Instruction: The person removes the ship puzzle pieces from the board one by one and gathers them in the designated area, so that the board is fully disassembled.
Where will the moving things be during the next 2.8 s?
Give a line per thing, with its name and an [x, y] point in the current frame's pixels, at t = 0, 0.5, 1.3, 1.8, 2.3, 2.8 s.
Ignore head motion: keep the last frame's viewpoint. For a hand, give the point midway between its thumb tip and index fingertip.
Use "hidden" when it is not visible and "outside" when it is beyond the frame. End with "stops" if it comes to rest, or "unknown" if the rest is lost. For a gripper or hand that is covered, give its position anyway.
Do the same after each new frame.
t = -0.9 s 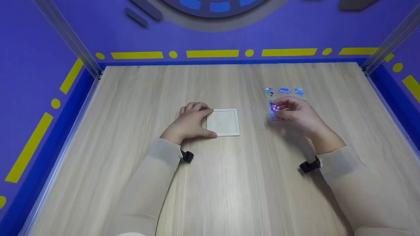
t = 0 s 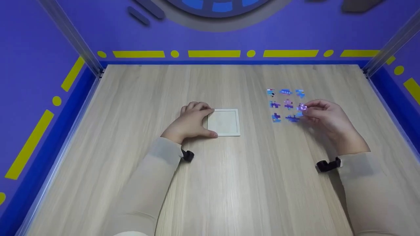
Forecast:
blue and purple puzzle piece: [301, 110] [311, 111] [309, 118] stops
right hand: [305, 111] [314, 110] [313, 118] [311, 120] stops

